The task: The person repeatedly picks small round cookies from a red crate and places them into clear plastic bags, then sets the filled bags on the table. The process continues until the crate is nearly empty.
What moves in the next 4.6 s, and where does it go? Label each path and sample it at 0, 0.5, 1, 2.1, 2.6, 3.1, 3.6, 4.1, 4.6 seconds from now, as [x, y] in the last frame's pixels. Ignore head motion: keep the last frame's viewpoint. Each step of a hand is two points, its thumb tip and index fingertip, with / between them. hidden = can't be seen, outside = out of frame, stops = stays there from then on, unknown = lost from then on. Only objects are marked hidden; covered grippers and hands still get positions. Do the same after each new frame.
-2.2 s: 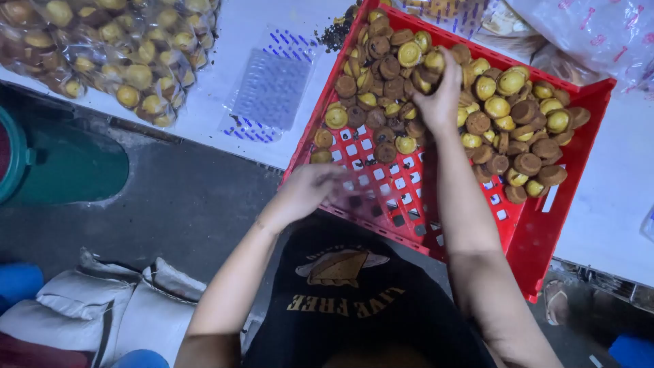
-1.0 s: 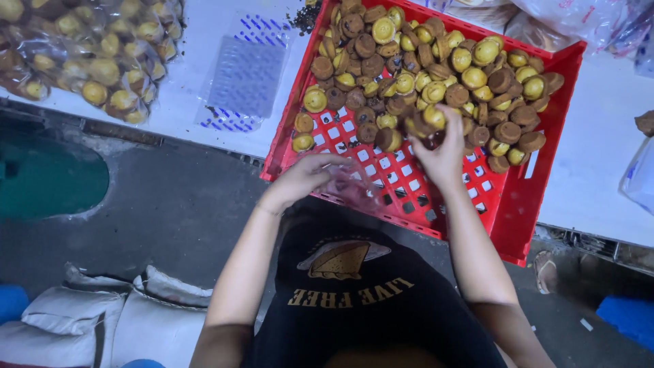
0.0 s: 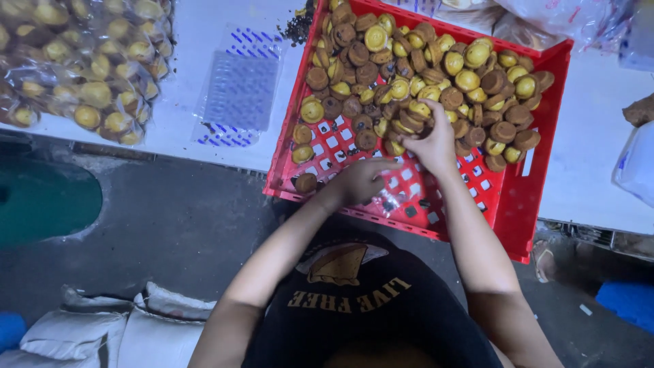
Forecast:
clear plastic bag: [388, 192] [387, 186] [378, 204] [368, 187] [384, 183] [375, 182] [242, 151] [50, 114] [54, 110]
stack of round cookies: [411, 120] [412, 148] [379, 204] [366, 188] [379, 184] [310, 174] [230, 161] hidden hidden
small round cookie: hidden hidden [451, 162] [412, 154] [389, 180] [309, 168] [216, 154] hidden hidden
left hand: [377, 175]/[398, 165] [381, 171]/[392, 154] [364, 206]/[387, 175] [349, 196]/[370, 169] [367, 197]/[388, 161] [365, 188]/[380, 158] [200, 158]/[208, 155] [19, 113]/[23, 111] [24, 124]/[5, 131]
right hand: [400, 137]/[420, 97] [408, 166]/[426, 126] [380, 193]/[364, 188] [409, 160]/[406, 148] [428, 166]/[432, 153] [375, 189]/[370, 169] [255, 133]/[243, 119] [196, 128]/[198, 121] [191, 138]/[197, 131]

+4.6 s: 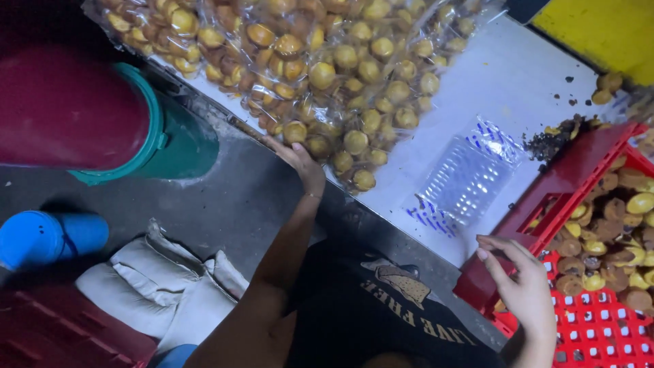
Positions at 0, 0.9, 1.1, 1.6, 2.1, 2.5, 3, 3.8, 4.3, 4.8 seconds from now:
clear plastic bag: hidden [474, 179] [474, 179] [525, 210] [554, 326] [549, 336] [541, 316] [529, 295] [554, 316] [623, 334]
stack of round cookies: hidden hidden hidden hidden hidden outside [620, 236] outside outside [650, 198]
left hand: [295, 145]/[267, 138] [383, 204]/[365, 176] [463, 221]/[462, 209] [513, 237]/[522, 236] [517, 296]/[531, 298] [503, 310]/[519, 315] [497, 281]/[515, 290] [488, 261]/[506, 270] [511, 278]/[529, 287] [591, 308]/[614, 304]
right hand: [479, 253]/[476, 241] [430, 199]/[431, 182] [511, 244]/[518, 217] [530, 245]/[530, 239] [610, 271]/[624, 272] [642, 235]/outside [591, 249]/[612, 234] outside [653, 216]/outside [618, 210]/outside

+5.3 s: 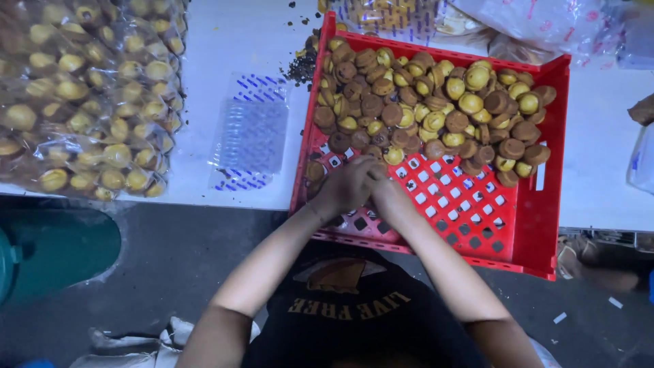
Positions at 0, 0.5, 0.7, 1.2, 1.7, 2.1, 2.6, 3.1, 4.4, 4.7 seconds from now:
clear plastic bag: [366, 179] [365, 177] [364, 175] [383, 164] [353, 140] [263, 70] hidden hidden hidden hidden
clear plastic bag: hidden hidden hidden hidden hidden hidden [252, 139] [252, 139] [304, 215] [309, 213]
stack of round cookies: [363, 126] [360, 182] [359, 178] [373, 168] [344, 137] [256, 76] hidden hidden hidden hidden
left hand: [372, 187]/[379, 166] [352, 195]/[368, 162] [353, 190]/[367, 156] [360, 181]/[381, 146] [346, 150]/[357, 116] [247, 70]/[250, 58] unknown
right hand: [364, 201]/[362, 187] [386, 136]/[381, 123] [401, 105]/[406, 90] [425, 110]/[434, 100] [365, 144]/[365, 142] [293, 91]/[291, 83] unknown

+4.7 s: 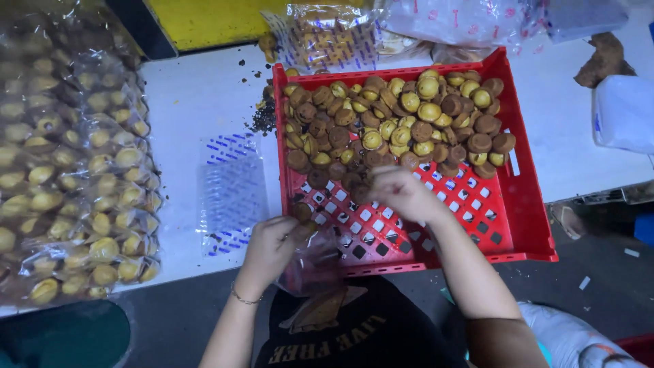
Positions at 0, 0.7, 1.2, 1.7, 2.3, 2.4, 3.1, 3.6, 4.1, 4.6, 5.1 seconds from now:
clear plastic bag: [312, 261] [333, 251] [323, 258] [337, 248] [355, 243] [356, 242] [357, 243] [358, 238] [354, 222] [354, 200] [346, 213]
stack of round cookies: hidden [416, 97] [426, 88] [436, 94] [446, 100] [433, 114] [440, 117] [456, 98] [409, 138] [353, 195] [343, 215]
left hand: [311, 230]/[310, 237] [305, 238]/[317, 229] [286, 250]/[299, 235] [298, 243]/[318, 230] [315, 240]/[336, 225] [315, 239]/[336, 223] [317, 241]/[338, 226] [327, 235]/[343, 223] [367, 209]/[372, 194] [379, 229]/[389, 205] [334, 225]/[342, 194]
right hand: [360, 200]/[359, 203] [398, 126]/[402, 102] [440, 96]/[419, 77] [439, 112]/[438, 76] [441, 115]/[439, 86] [432, 127]/[434, 101] [428, 129]/[445, 101] [455, 115]/[450, 89] [404, 162]/[416, 117] [363, 216]/[360, 210] [364, 150]/[354, 138]

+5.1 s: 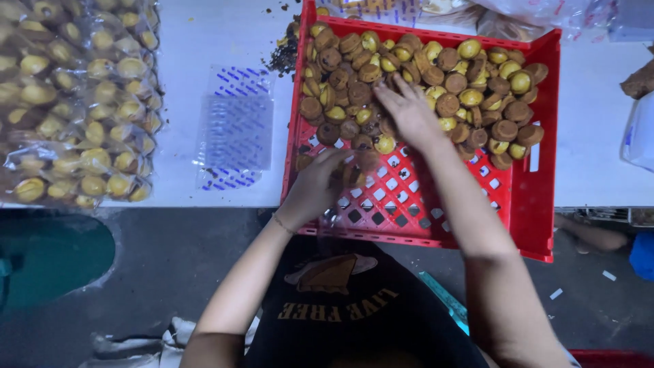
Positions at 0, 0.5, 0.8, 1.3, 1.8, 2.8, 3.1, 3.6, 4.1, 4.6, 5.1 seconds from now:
clear plastic bag: [353, 176] [347, 179] [340, 155] [269, 130] outside hidden hidden hidden hidden hidden hidden
clear plastic bag: hidden hidden hidden hidden [214, 121] [286, 171] [311, 197] [326, 196] [342, 201] [361, 194] [371, 190]
stack of round cookies: [350, 175] [353, 169] [340, 149] [267, 129] outside hidden hidden hidden hidden hidden hidden
stack of round cookies: hidden hidden hidden hidden hidden hidden hidden [452, 99] [539, 97] [509, 116] [425, 122]
left hand: [339, 184]/[354, 154] [343, 177]/[361, 142] [322, 159]/[351, 120] [264, 112]/[281, 106] outside [267, 141]/[277, 138] [307, 173]/[306, 175] [298, 188]/[311, 181] [322, 192]/[338, 187] [357, 178]/[379, 169] [374, 172]/[383, 158]
right hand: [384, 115]/[377, 99] [373, 153]/[369, 150] [417, 120]/[431, 103] [294, 131]/[302, 109] [390, 194]/[396, 184] [290, 153]/[292, 146] [363, 161]/[358, 168] [443, 108]/[462, 89] [522, 103]/[556, 86] [497, 127]/[532, 99] [409, 149]/[436, 108]

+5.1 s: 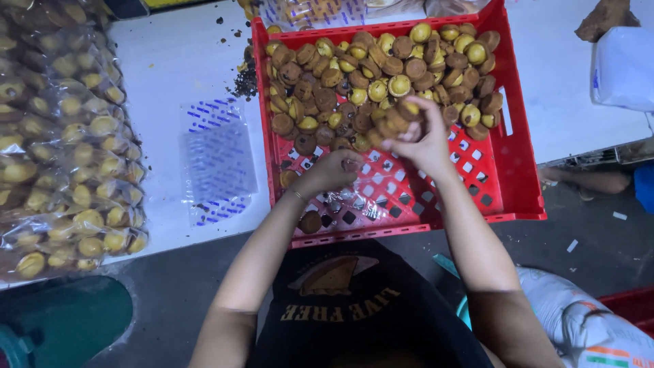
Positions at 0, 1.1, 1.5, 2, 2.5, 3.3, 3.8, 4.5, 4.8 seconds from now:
clear plastic bag: [358, 196] [338, 196] [328, 179] [273, 170] [161, 119] hidden hidden hidden hidden
clear plastic bag: hidden hidden hidden hidden [217, 171] [217, 171] [205, 160] [284, 218] [285, 220]
stack of round cookies: [391, 123] [341, 162] [320, 177] [260, 169] [167, 124] hidden hidden hidden hidden
small round cookie: hidden hidden [360, 145] [360, 145] [360, 145] [360, 145] [360, 145] [372, 152] [406, 124]
left hand: [356, 180]/[363, 164] [342, 203]/[344, 162] [313, 198]/[321, 154] [261, 183]/[274, 144] [147, 121]/[148, 109] [174, 152]/[185, 146] [196, 176]/[202, 173] [250, 209]/[265, 202] [241, 213]/[261, 205]
right hand: [383, 150]/[398, 107] [350, 191]/[348, 188] [366, 124]/[366, 104] [293, 170]/[292, 160] [255, 168]/[250, 153] [298, 182]/[298, 172] [212, 172]/[209, 167] [370, 159]/[370, 143] [393, 135]/[403, 115]

